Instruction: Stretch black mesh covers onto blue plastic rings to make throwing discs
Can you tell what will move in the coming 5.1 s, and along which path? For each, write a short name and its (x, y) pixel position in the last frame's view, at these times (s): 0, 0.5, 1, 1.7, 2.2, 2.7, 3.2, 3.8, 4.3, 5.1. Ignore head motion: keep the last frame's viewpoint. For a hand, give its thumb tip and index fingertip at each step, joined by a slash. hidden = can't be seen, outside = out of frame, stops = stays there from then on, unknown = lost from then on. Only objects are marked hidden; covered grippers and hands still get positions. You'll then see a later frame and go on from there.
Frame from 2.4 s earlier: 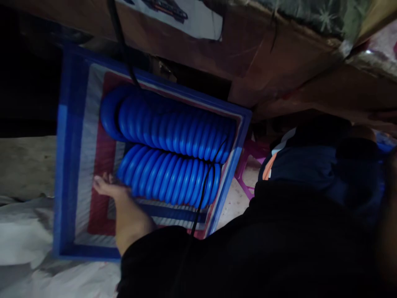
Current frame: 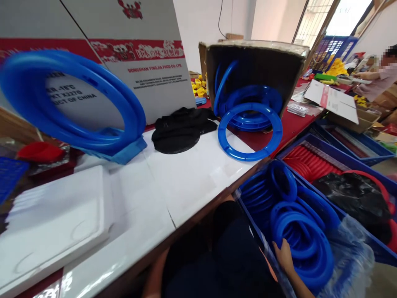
blue plastic ring: (76, 103) (76, 103) (76, 103) (75, 103) (97, 147) (187, 200) (191, 209) (169, 207) stops
black mesh cover with white logo: hidden hidden hidden hidden hidden hidden (179, 128) (165, 172) (147, 187) (167, 207)
left hand: (158, 226)/(161, 221) (239, 229)/(240, 225) (238, 200)/(240, 192) (137, 118)/(127, 109) (108, 226)/(125, 166) (144, 179)/(145, 172) (154, 185)/(166, 173) (154, 170)/(166, 163) (130, 163)/(150, 160) (157, 188)/(158, 175)

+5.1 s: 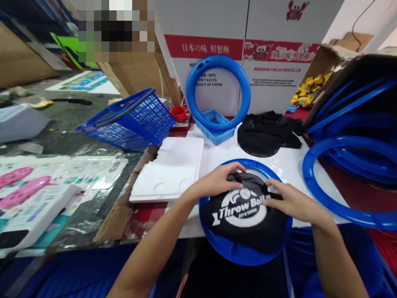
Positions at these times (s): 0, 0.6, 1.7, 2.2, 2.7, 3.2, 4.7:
blue plastic ring: (245, 212) (246, 212) (246, 212) (246, 212) (246, 212) (246, 212) (245, 190)
black mesh cover with white logo: (244, 211) (243, 210) (244, 199) (244, 199) (244, 198) (246, 199) (245, 188)
left hand: (244, 188)/(245, 174) (251, 183)/(250, 183) (238, 170)/(247, 167) (238, 169)/(244, 167) (236, 169)/(245, 167) (241, 178)/(245, 175) (247, 226)/(251, 227)
right hand: (263, 198)/(262, 191) (272, 190)/(268, 172) (252, 164)/(251, 165) (255, 166)/(253, 166) (257, 168)/(251, 169) (259, 166)/(251, 167) (260, 225)/(254, 227)

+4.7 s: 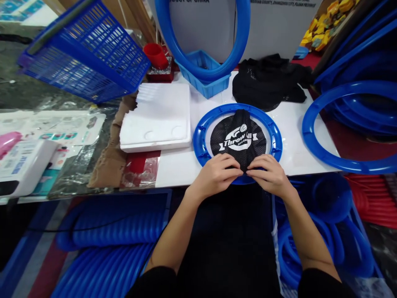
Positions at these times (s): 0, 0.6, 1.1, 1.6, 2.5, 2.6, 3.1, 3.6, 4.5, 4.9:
blue plastic ring: (238, 143) (240, 144) (241, 160) (241, 194) (241, 194) (242, 194) (241, 193) (251, 158) (249, 153) (249, 153)
black mesh cover with white logo: (238, 141) (240, 142) (243, 156) (244, 176) (244, 171) (244, 172) (244, 171) (252, 152) (250, 148) (250, 150)
left hand: (239, 174)/(243, 175) (242, 178)/(243, 179) (231, 174)/(227, 166) (244, 154)/(245, 151) (244, 142)/(245, 143) (244, 142)/(245, 144) (242, 139)/(243, 143) (248, 177)/(248, 175) (243, 183)/(248, 185) (242, 185)/(246, 190)
right hand: (252, 174)/(245, 175) (255, 179)/(248, 178) (273, 166)/(273, 158) (255, 156)/(254, 156) (249, 141)/(249, 143) (249, 140)/(249, 143) (249, 140)/(250, 143) (263, 123)/(258, 122) (256, 185)/(250, 188) (256, 187)/(251, 192)

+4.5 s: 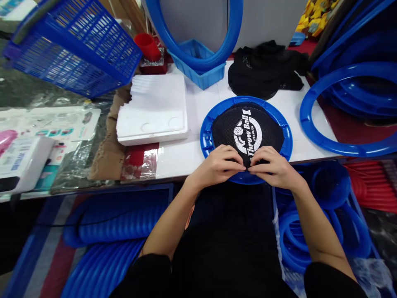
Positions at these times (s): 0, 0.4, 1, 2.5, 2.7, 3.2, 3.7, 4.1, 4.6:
blue plastic ring: (246, 140) (247, 141) (247, 141) (246, 167) (245, 166) stops
black mesh cover with white logo: (247, 135) (247, 137) (248, 136) (249, 161) (248, 159) (248, 157) stops
left hand: (242, 170)/(246, 171) (241, 171)/(245, 176) (241, 172)/(243, 177) (232, 128)/(231, 129) (232, 123)/(231, 124) (230, 119)/(231, 123) (228, 118)/(229, 122) stops
right hand: (254, 171)/(249, 173) (254, 173)/(250, 178) (254, 173)/(250, 179) (256, 127)/(257, 126) (257, 120)/(258, 122) (256, 118)/(258, 122) (254, 117)/(256, 120) (255, 118)/(257, 121) (250, 117)/(251, 120)

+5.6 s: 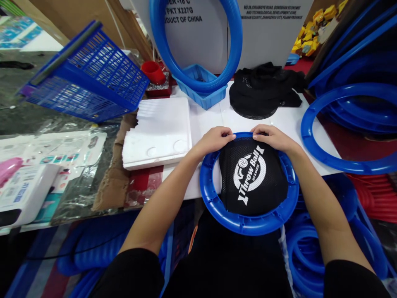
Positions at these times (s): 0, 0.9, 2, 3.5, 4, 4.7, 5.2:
blue plastic ring: (249, 184) (249, 182) (248, 185) (251, 158) (251, 189) (246, 175) (247, 176)
black mesh cover with white logo: (252, 175) (252, 173) (252, 175) (252, 153) (252, 183) (248, 168) (249, 169)
left hand: (235, 137)/(231, 142) (239, 134)/(237, 139) (241, 136)/(244, 138) (234, 141)/(226, 142) (239, 163)/(230, 161) (229, 136)/(228, 138) (229, 148)/(225, 145)
right hand: (253, 138)/(254, 140) (251, 133)/(251, 137) (244, 136)/(244, 136) (265, 127)/(265, 128) (256, 157)/(251, 150) (260, 134)/(262, 138) (259, 134)/(259, 137)

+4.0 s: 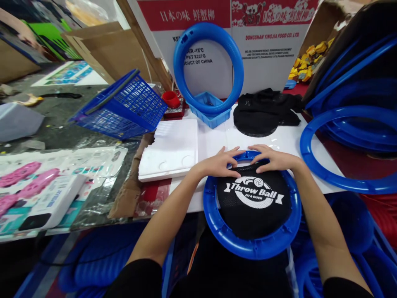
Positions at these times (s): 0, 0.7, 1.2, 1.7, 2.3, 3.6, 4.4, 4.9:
blue plastic ring: (252, 204) (247, 190) (248, 191) (248, 191) (247, 192) (245, 196) stops
black mesh cover with white logo: (252, 198) (249, 183) (250, 184) (250, 184) (249, 185) (248, 188) stops
left hand: (240, 178)/(232, 175) (231, 152)/(231, 154) (231, 163)/(228, 160) (227, 154)/(227, 155) (223, 155)/(226, 156) (232, 153)/(233, 154) (237, 151)/(238, 154) (236, 154)/(238, 155)
right hand: (257, 172)/(252, 165) (260, 151)/(262, 154) (259, 150)/(260, 153) (254, 157)/(250, 152) (253, 153)/(252, 152) (249, 152)/(250, 154) (243, 150)/(242, 153) (244, 151)/(243, 155)

